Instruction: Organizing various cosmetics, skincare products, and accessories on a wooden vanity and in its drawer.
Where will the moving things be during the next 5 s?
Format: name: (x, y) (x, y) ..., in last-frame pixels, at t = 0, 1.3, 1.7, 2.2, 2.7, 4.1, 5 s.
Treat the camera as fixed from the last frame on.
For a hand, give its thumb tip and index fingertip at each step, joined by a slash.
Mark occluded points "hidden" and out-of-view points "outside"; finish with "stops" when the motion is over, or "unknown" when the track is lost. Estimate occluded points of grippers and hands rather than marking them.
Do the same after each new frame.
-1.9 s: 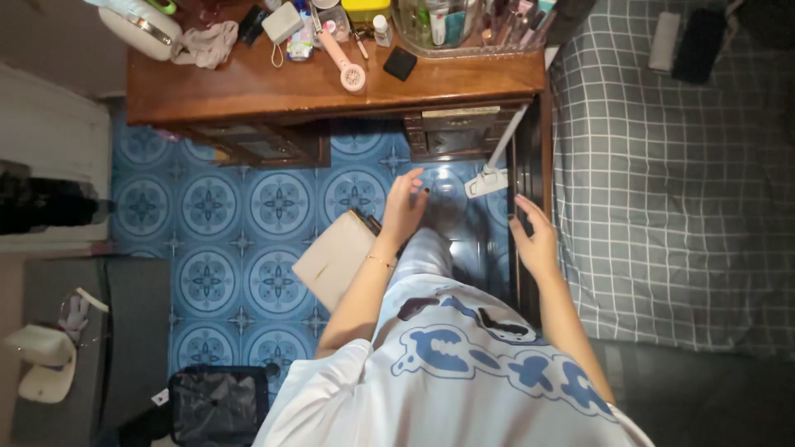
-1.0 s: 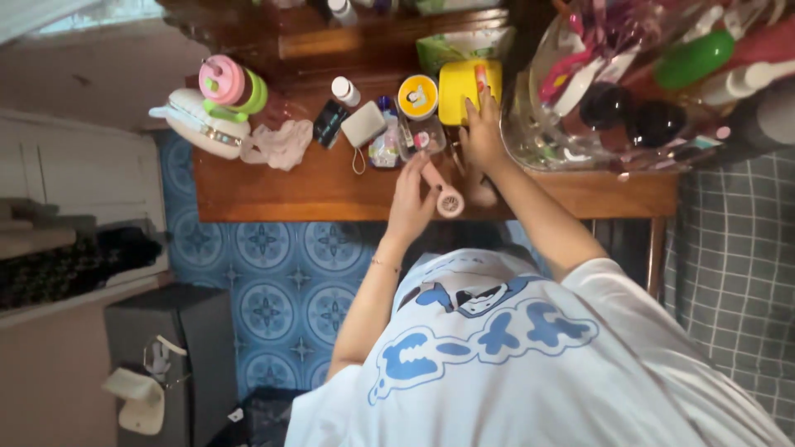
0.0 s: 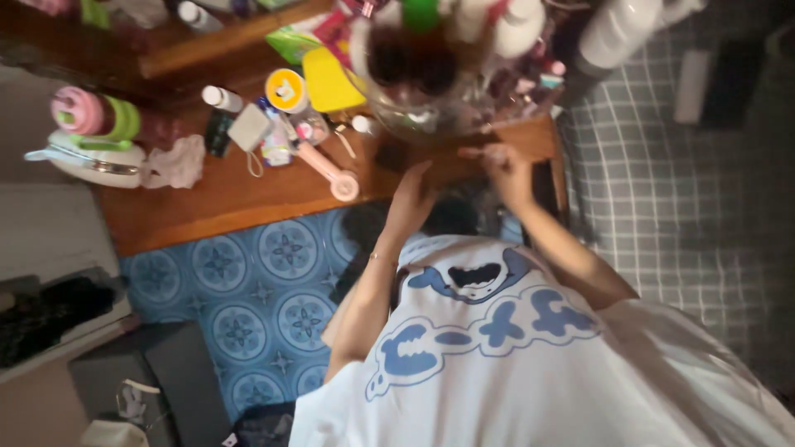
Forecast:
small white cosmetic container: (535, 92) (535, 92) (535, 92) (622, 63) (580, 63) (616, 31) hidden
left hand: (433, 190)/(427, 162) (518, 107)/(530, 72) (523, 107)/(545, 78) (521, 134)/(536, 100) (499, 164)/(507, 132) (490, 173)/(496, 141) (491, 168)/(498, 130)
right hand: (488, 156)/(488, 153) (558, 101)/(572, 61) (556, 119)/(559, 78) (611, 62)/(612, 61) (568, 62)/(577, 68) (610, 27)/(619, 15) (556, 82)/(582, 31)

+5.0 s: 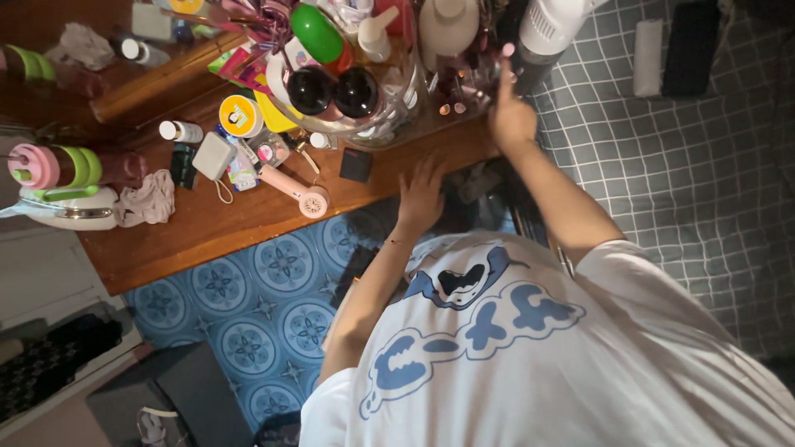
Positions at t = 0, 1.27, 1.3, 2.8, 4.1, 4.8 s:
left hand: (441, 199)/(442, 163) (434, 188)/(428, 162) (434, 188)/(427, 161) (412, 127)/(356, 128) (344, 253)/(304, 254) (267, 250)/(240, 238)
right hand: (497, 108)/(512, 58) (464, 123)/(469, 106) (461, 125)/(466, 113) (418, 114)/(422, 107) (367, 233)/(350, 203) (285, 250)/(266, 241)

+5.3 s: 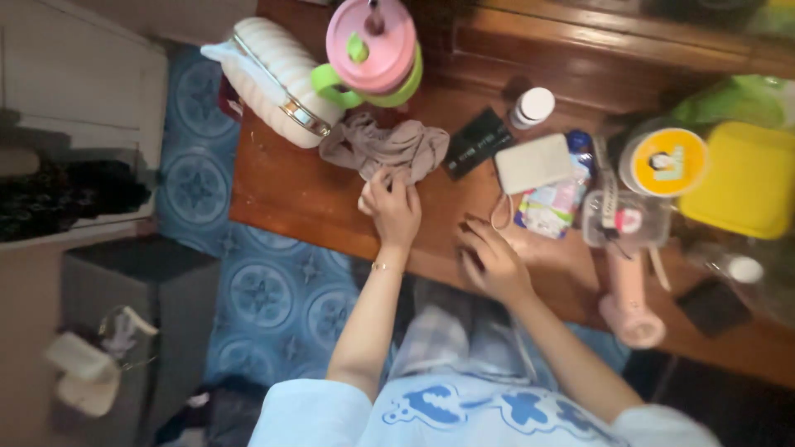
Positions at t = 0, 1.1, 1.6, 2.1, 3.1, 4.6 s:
pale pink fabric scrunchie: (385, 147) (444, 331) (447, 314) (366, 261) hidden hidden
dark green makeup palette: (476, 142) hidden hidden hidden hidden (573, 324)
wooden accessory drawer: (422, 353) (422, 353) (357, 251) (345, 274) (361, 203) hidden
left hand: (409, 188)/(404, 171) (418, 280)/(427, 271) (357, 208)/(362, 203) (363, 253)/(361, 243) (365, 163)/(368, 170) (579, 363)/(573, 338)
right hand: (465, 252)/(463, 232) (450, 305)/(449, 278) (457, 296)/(462, 283) (362, 272)/(363, 241) (430, 257)/(424, 246) (615, 353)/(612, 337)

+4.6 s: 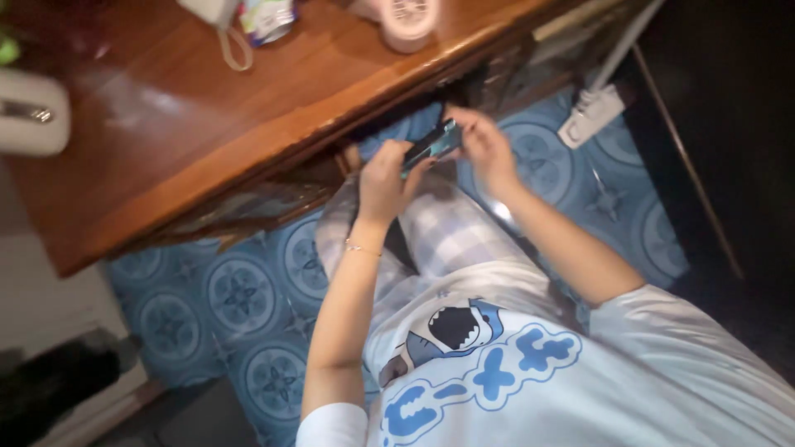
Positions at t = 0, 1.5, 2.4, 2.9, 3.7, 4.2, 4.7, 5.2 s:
dark green makeup palette: (431, 147) (640, 69) (660, 68) stops
black square compact: hidden outside outside (534, 11) (564, 63) (569, 75) hidden hidden
wooden drawer with makeup: (574, 20) (625, 51) (611, 55) (623, 60) (622, 64) (625, 63) (622, 64) (618, 64)
left hand: (432, 163)/(410, 150) (628, 70)/(615, 57) outside (561, 8)/outside (582, 61)/(573, 41) (574, 81)/(576, 57) (569, 69)/(566, 65) (577, 67)/(577, 54)
right hand: (465, 130)/(456, 123) (634, 108)/(614, 108) (635, 112)/(613, 111) (629, 111)/(613, 107) (612, 116)/(610, 118) (612, 114)/(611, 117) (611, 115)/(606, 118) (609, 115)/(600, 118)

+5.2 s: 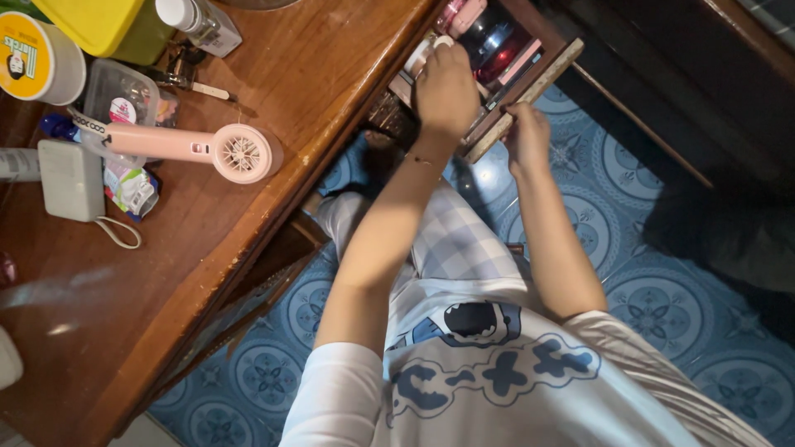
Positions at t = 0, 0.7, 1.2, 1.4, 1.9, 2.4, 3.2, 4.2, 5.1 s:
black square compact: hidden outside outside (467, 15) outside (452, 91) hidden hidden hidden
pink square compact case: (467, 16) (467, 16) (467, 16) (467, 16) (467, 16) (467, 16) (496, 2) (491, 20) (500, 7)
left hand: (462, 74)/(457, 61) (470, 2)/outside (474, 23)/(475, 12) (469, 34)/(460, 13) (466, 10)/outside (442, 75)/(439, 61) (480, 19)/(491, 1) (463, 29)/(470, 15) (480, 13)/outside
right hand: (513, 105)/(507, 110) (511, 109)/(508, 111) (513, 109)/(510, 111) (522, 115)/(517, 115) stops

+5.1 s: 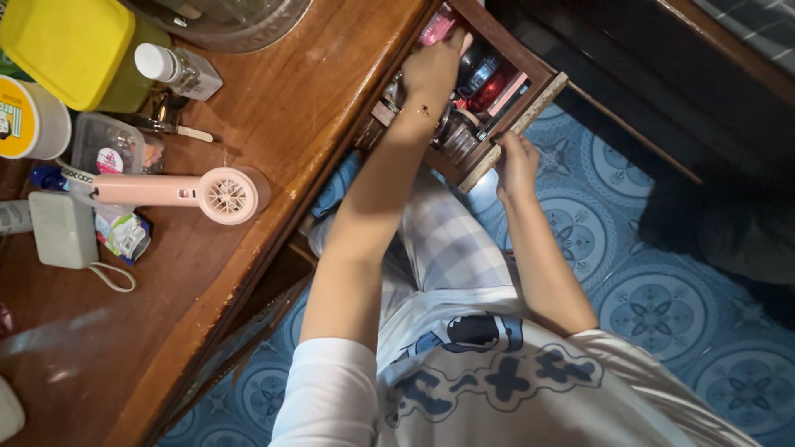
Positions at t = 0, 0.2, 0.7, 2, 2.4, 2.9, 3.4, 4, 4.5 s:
pink square compact case: (465, 43) (465, 41) (458, 42) (451, 53) (449, 58) (261, 63) (276, 90) stops
left hand: (448, 49)/(454, 30) (443, 51)/(464, 24) (436, 57)/(467, 30) (441, 61)/(444, 58) (430, 86)/(452, 47) (273, 75)/(262, 42) (487, 55)/outside (491, 34)/(465, 26) (469, 101)/(431, 67)

